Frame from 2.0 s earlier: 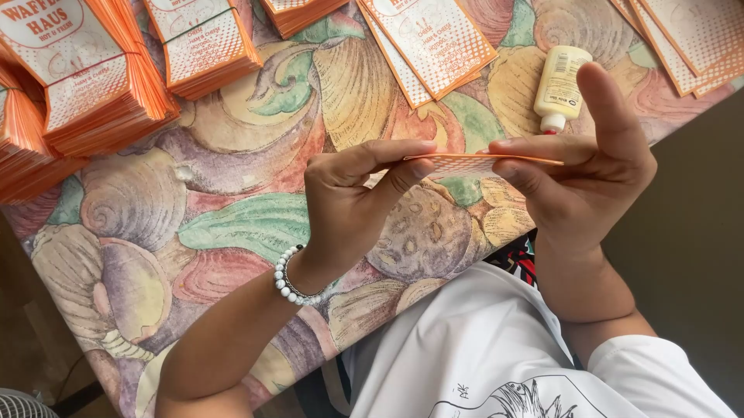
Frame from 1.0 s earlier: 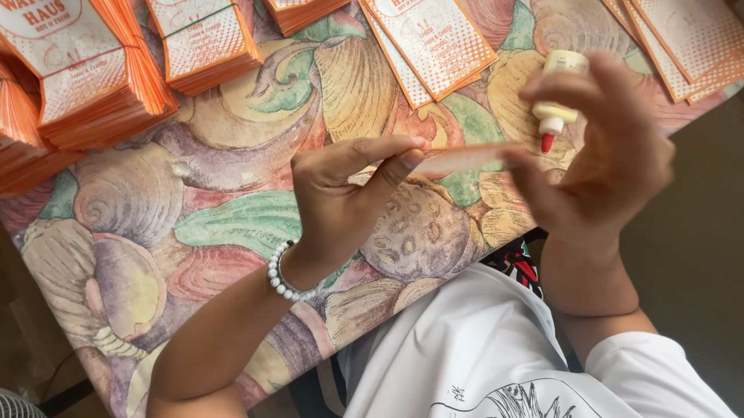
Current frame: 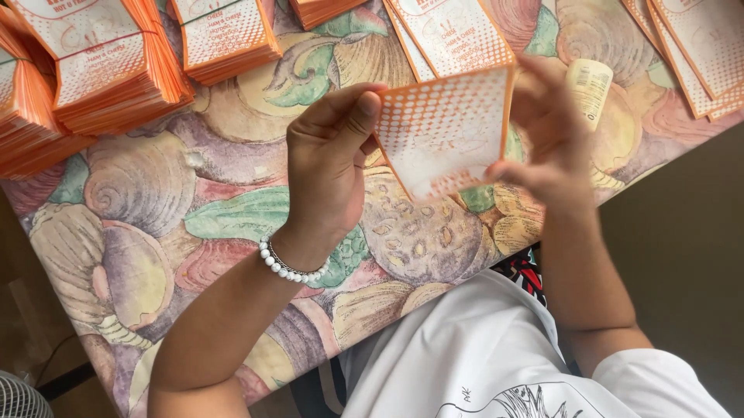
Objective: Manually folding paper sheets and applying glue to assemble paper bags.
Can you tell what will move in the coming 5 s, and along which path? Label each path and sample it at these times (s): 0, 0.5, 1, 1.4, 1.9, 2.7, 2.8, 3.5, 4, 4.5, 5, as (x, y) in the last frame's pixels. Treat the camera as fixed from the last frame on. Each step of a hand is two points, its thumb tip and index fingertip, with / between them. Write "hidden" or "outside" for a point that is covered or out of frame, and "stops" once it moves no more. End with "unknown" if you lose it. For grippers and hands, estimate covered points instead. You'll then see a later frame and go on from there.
orange and white Waffle Haus paper bag: (445, 134) (466, 166) (490, 143) (501, 135) (504, 134) (460, 175) (461, 176) (458, 176) (459, 178) (504, 217) (674, 73)
left hand: (371, 106)/(378, 90) (435, 145)/(435, 139) (409, 125)/(406, 120) (397, 116)/(401, 126) (404, 123)/(408, 137) (430, 242)/(425, 186) (426, 241)/(422, 187) (423, 242)/(420, 197) (412, 252)/(421, 200) (467, 308)/(475, 251) (448, 281)/(462, 249)
right hand: (481, 176)/(518, 58) (521, 167)/(565, 82) (558, 124)/(649, 50) (590, 108)/(677, 49) (594, 88)/(667, 47) (432, 189)/(423, 167) (431, 188)/(422, 165) (434, 188)/(436, 190) (536, 140)/(518, 133) (518, 251)/(585, 193) (725, 73)/outside

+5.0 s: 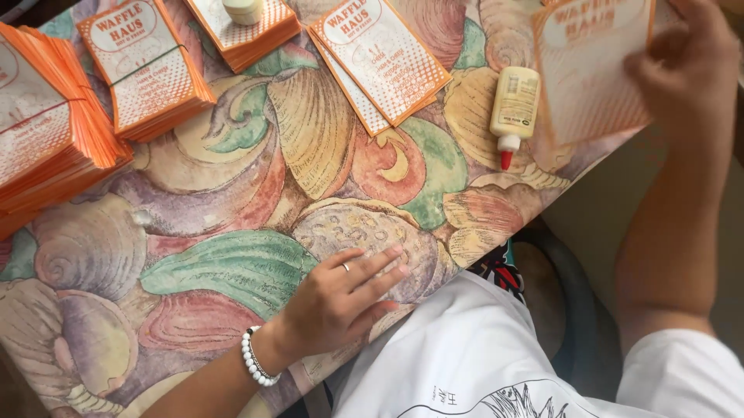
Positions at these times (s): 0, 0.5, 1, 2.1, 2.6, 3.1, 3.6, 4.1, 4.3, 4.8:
orange and white Waffle Haus paper bag: (595, 67) (632, 17) (620, 38) stops
orange and white Waffle Haus paper bag: (379, 55) (379, 55) (374, 55) (359, 124) (356, 134) (365, 147) (361, 150) (360, 152) stops
glue bottle with red tip: (514, 108) (514, 108) (514, 108) (514, 108) (510, 101) (503, 151) (439, 209) (444, 211) (454, 202) (439, 212)
left hand: (399, 304)/(407, 270) (372, 207)/(377, 184) (396, 169)/(383, 118) (349, 174)/(347, 174) (365, 226)/(361, 190) (373, 219)/(367, 202) (381, 220)/(386, 171) stops
right hand: (643, 61)/outside (565, 24)/(572, 19) (433, 78)/(431, 37) (400, 199)/(393, 143) (482, 108)/(510, 92) (476, 171)/(501, 152) (396, 237)/(401, 199) (404, 222)/(410, 204) (412, 204)/(423, 190) (398, 218)/(404, 204)

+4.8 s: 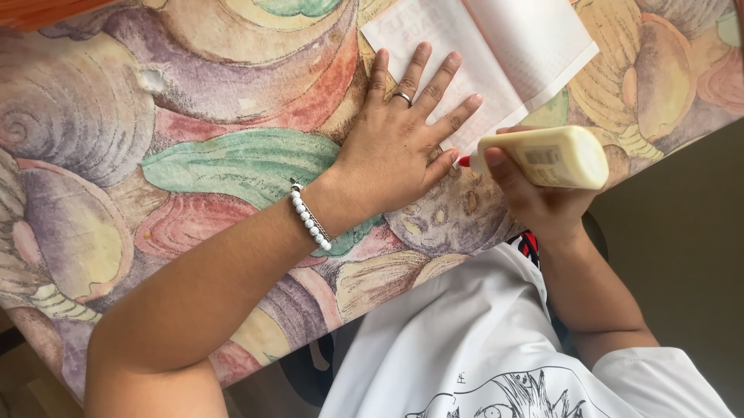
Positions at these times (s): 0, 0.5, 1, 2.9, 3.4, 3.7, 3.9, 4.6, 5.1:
orange and white Waffle Haus paper bag: (479, 58) (480, 58) (479, 57) (452, 89) (440, 84) (441, 81) (454, 83) (490, 54) (488, 60)
glue bottle with red tip: (542, 158) (557, 150) (606, 108) hidden hidden hidden hidden (651, 106) (595, 156)
left hand: (464, 155)/(481, 97) (462, 154)/(483, 97) (461, 154)/(483, 97) (453, 167)/(457, 137) (424, 171)/(445, 151) (403, 169)/(448, 149) (424, 166)/(482, 141) (476, 151)/(503, 134) (471, 164)/(488, 131)
right hand: (490, 156)/(500, 140) (512, 140)/(526, 136) (558, 93)/(581, 102) unknown

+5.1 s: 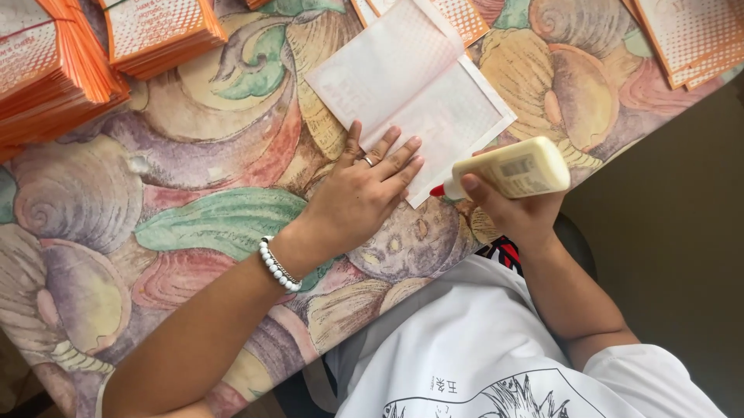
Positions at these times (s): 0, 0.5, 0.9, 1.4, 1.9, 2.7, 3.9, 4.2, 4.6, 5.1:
orange and white Waffle Haus paper bag: (409, 102) (412, 102) (412, 104) (412, 104) (414, 101) (413, 98) (429, 120) (434, 122) (437, 122) (413, 170)
glue bottle with red tip: (511, 171) (499, 174) (502, 172) (526, 153) (559, 126) (601, 96) (612, 42) stops
left hand: (412, 190)/(424, 160) (418, 194)/(424, 160) (418, 194)/(425, 159) (418, 193)/(425, 157) (418, 193)/(427, 157) (417, 193)/(426, 158) (415, 208)/(421, 190) (411, 209)/(416, 195) (411, 215)/(404, 194) (356, 140)/(374, 171)
right hand: (465, 179)/(483, 155) (459, 181)/(472, 160) (464, 169)/(485, 167) (491, 146)/(511, 143) (524, 116)/(550, 114) (565, 85)/(595, 93) (463, 134)/(504, 32) (468, 117)/(478, 65) (470, 114)/(473, 84) (457, 170)/(460, 142)

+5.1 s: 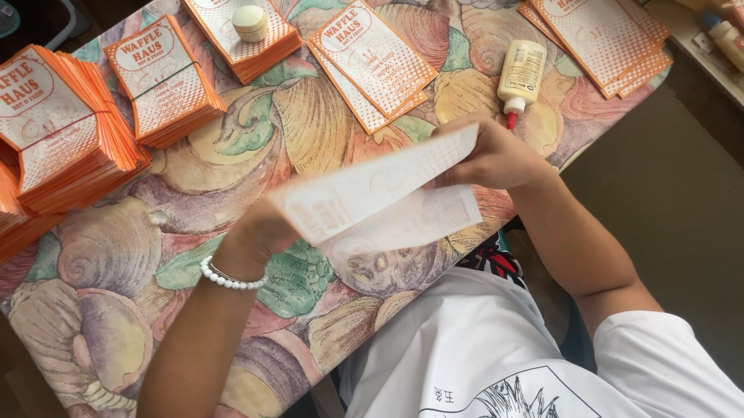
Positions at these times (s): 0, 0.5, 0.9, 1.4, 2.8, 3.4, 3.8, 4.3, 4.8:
orange and white Waffle Haus paper bag: (384, 195) (423, 204) (408, 167) (435, 151) (428, 167) (412, 185) (421, 173) (420, 179) (425, 157)
left hand: (334, 177)/(353, 201) (381, 202)/(386, 203) (374, 195)/(378, 192) (400, 156)/(391, 144) (375, 161)/(375, 151) (396, 188)/(394, 184) (362, 167)/(361, 159) (369, 170)/(368, 136) (365, 153)/(360, 142)
right hand: (420, 190)/(417, 166) (506, 137)/(417, 101) (425, 154)/(436, 92) (445, 140)/(485, 75) (466, 147)/(481, 124) (425, 186)/(427, 183) (472, 182)/(474, 124) (459, 187)/(463, 104) (484, 132)/(533, 65)

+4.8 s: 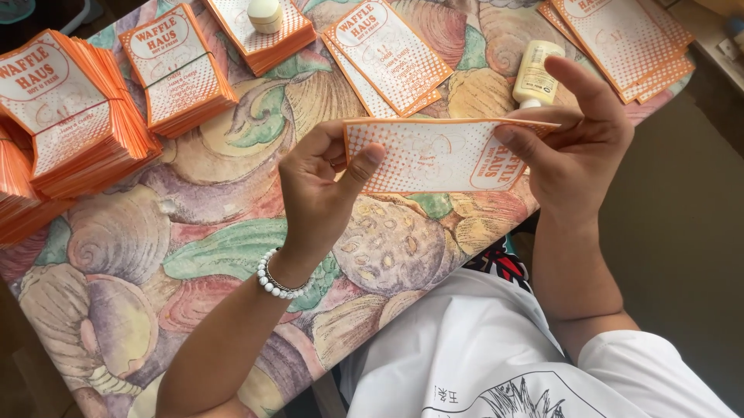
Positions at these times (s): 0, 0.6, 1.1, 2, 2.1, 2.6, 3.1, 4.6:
orange and white Waffle Haus paper bag: (436, 156) (444, 159) (445, 161) (451, 176) (448, 179) (436, 174) (436, 179) (456, 201)
left hand: (376, 148)/(371, 138) (362, 139)/(363, 133) (364, 140)/(365, 136) (375, 165)/(375, 148) (394, 187)/(398, 158) (411, 226)/(409, 190) (390, 242)/(398, 204) (431, 322)/(452, 287)
right hand: (497, 132)/(551, 64) (513, 123)/(578, 57) (513, 122)/(577, 54) (470, 120)/(468, 92) (459, 128)/(453, 102) (417, 176)/(403, 169) (472, 130)/(476, 138) (495, 233)/(506, 197)

